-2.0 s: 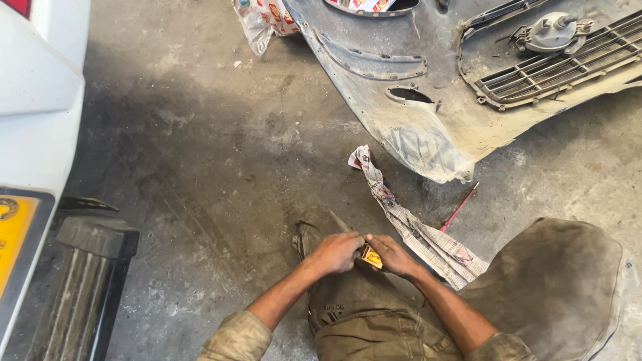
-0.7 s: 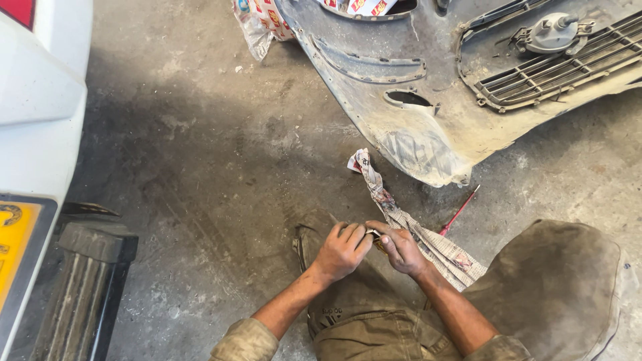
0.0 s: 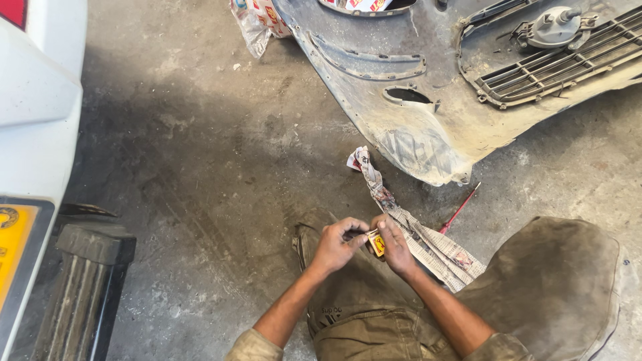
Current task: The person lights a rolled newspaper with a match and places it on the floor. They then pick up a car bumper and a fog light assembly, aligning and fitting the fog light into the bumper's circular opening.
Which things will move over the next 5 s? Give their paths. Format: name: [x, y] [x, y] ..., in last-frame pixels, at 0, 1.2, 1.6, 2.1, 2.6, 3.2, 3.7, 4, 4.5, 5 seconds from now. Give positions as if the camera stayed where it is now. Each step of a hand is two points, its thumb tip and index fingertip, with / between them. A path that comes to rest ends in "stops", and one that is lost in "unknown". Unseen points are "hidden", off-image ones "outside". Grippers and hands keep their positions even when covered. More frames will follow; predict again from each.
yellow matchbox: [377, 244] [329, 239] [354, 251] [365, 247] [361, 244] [364, 251] [348, 254] stops
matchstick: hidden hidden [361, 247] [390, 261] [383, 234] [391, 229] [413, 183] [415, 176] [397, 170] [393, 164]
rolled newspaper: [413, 231] [413, 231] [413, 231] [413, 231] [413, 231] [413, 231] [410, 227] [383, 236] [358, 246] [359, 246]
left hand: [368, 237]/[365, 227] [323, 253]/[326, 235] [347, 260]/[355, 249] [356, 255]/[366, 245] [356, 259]/[362, 242] [359, 268]/[364, 245] [407, 209]/[378, 205] [375, 208]/[368, 208] [356, 230]/[361, 232] [357, 230]/[365, 233]
right hand: [381, 223]/[372, 230] [422, 265]/[409, 262] [362, 252]/[364, 241] [400, 266]/[402, 269] [388, 237]/[392, 232] [402, 223]/[399, 220] [422, 179]/[423, 176] [426, 172]/[427, 169] [405, 170]/[407, 166] [401, 165]/[403, 161]

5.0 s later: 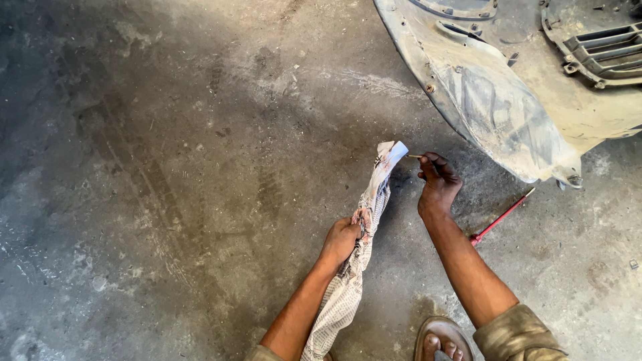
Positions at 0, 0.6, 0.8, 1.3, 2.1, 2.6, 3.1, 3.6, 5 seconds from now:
matchstick: [414, 156] [418, 156] [423, 157] [460, 194] [469, 196] [474, 192] [485, 194] [513, 154] hidden
rolled newspaper: [358, 251] [358, 254] [355, 253] [359, 258] [416, 296] [398, 295] [386, 282] [385, 269] [447, 291]
left hand: [358, 230]/[366, 234] [360, 230]/[368, 232] [356, 226]/[364, 226] [355, 198]/[359, 180] [386, 214]/[393, 191] [382, 213]/[388, 192] [425, 207]/[428, 175] [423, 202]/[418, 170] [443, 201]/[441, 166]
right hand: [423, 159]/[427, 155] [427, 158]/[431, 154] [430, 163]/[434, 159] [474, 202]/[475, 198] [478, 205]/[480, 201] [479, 202]/[482, 199] [496, 203]/[494, 203] [525, 158]/[519, 171] outside

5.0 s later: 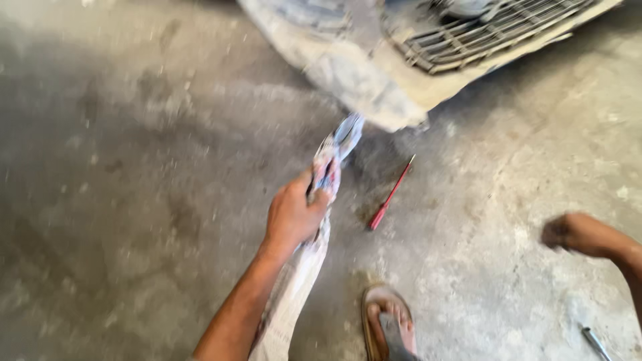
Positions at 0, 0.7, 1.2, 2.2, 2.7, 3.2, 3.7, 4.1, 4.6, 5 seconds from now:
rolled newspaper: [315, 236] [312, 183] [314, 212] [318, 211] [329, 201] [334, 198] [346, 193] [348, 176] [356, 178] [349, 181]
left hand: [322, 190]/[315, 164] [323, 199]/[305, 165] [319, 222]/[278, 191] [322, 236]/[291, 203] [334, 228]/[308, 200] [338, 248]/[293, 205] [336, 249]/[295, 203] [329, 219]/[300, 192] [339, 214]/[349, 199] [337, 230]/[326, 206]
right hand: [541, 237]/[545, 239] [345, 191]/[322, 183] [339, 178]/[326, 177] [358, 171]/[331, 170] [348, 184]/[336, 178] [359, 172]/[341, 167] [369, 168]/[352, 166] [369, 138]/[353, 132] [366, 144]/[354, 140] [361, 153]/[340, 156]

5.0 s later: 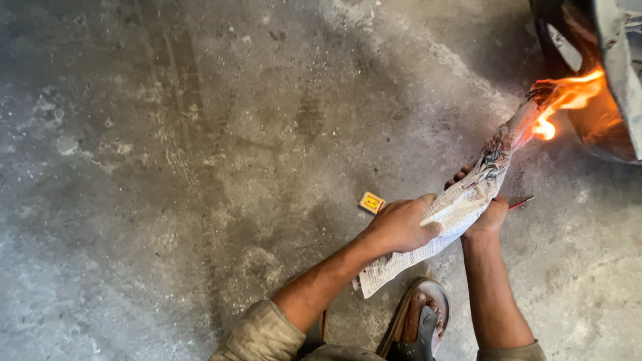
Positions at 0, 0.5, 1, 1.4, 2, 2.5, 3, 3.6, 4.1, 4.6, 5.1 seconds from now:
rolled newspaper: [469, 198] [467, 176] [469, 185] [471, 196] [473, 176] [479, 174] [482, 178] [495, 174] [503, 154] [503, 168] [507, 164]
left hand: [435, 231]/[433, 200] [432, 233]/[439, 190] [448, 245]/[405, 185] [449, 245]/[445, 222] [436, 236]/[421, 190] [441, 229]/[438, 186] [459, 231]/[420, 190] [453, 228]/[438, 193] [464, 236]/[447, 185] [476, 228]/[453, 209] [482, 229]/[467, 204]
right hand: [492, 181]/[472, 167] [491, 200]/[463, 176] [477, 191]/[458, 177] [483, 186]/[467, 164] [498, 193]/[465, 169] [492, 192]/[475, 169] [494, 187]/[481, 159] [516, 188]/[486, 161] [503, 184]/[482, 169] [512, 190]/[490, 166] [525, 183]/[495, 160]

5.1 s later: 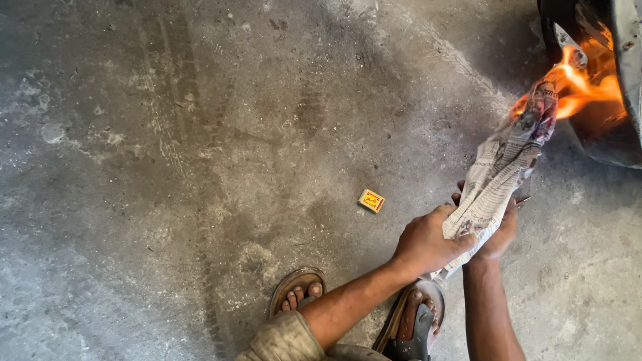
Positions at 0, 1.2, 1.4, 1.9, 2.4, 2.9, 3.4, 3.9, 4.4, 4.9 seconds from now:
rolled newspaper: [497, 180] [501, 188] [507, 199] [505, 184] [511, 181] [542, 177] [537, 256] [512, 283] [479, 268] [484, 266]
left hand: [474, 242]/[458, 217] [459, 220]/[454, 220] [463, 238]/[449, 225] [466, 230]/[461, 212] [488, 236]/[459, 194] [475, 229]/[467, 210] [474, 247]/[474, 219] [478, 249]/[470, 231] [473, 250]/[474, 235] [491, 276]/[492, 235]
right hand: [513, 200]/[485, 176] [484, 218]/[469, 191] [488, 217]/[471, 192] [498, 210]/[473, 193] [491, 217]/[483, 198] [495, 213]/[483, 197] [487, 233]/[484, 220] [500, 226]/[495, 211] [510, 229]/[489, 213] [509, 237]/[496, 221]

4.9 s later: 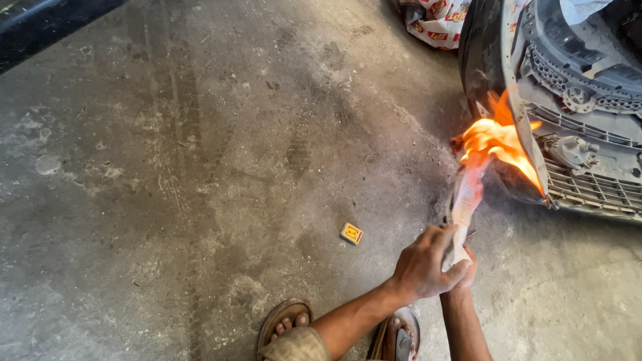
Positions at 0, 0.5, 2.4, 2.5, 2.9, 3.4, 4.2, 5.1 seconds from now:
rolled newspaper: [466, 196] [465, 215] hidden hidden hidden hidden hidden hidden
dusty car bumper: [560, 115] [560, 115] hidden hidden [453, 120] [528, 101] [459, 108] [469, 81]
left hand: [461, 261]/[452, 229] [453, 256]/[436, 248] unknown
right hand: [462, 240]/[449, 229] [455, 250]/[442, 237] [402, 221]/[405, 204] [406, 215]/[411, 196] [416, 198]/[416, 182] [397, 182]/[402, 179] [352, 205]/[362, 212] [338, 217]/[343, 202]

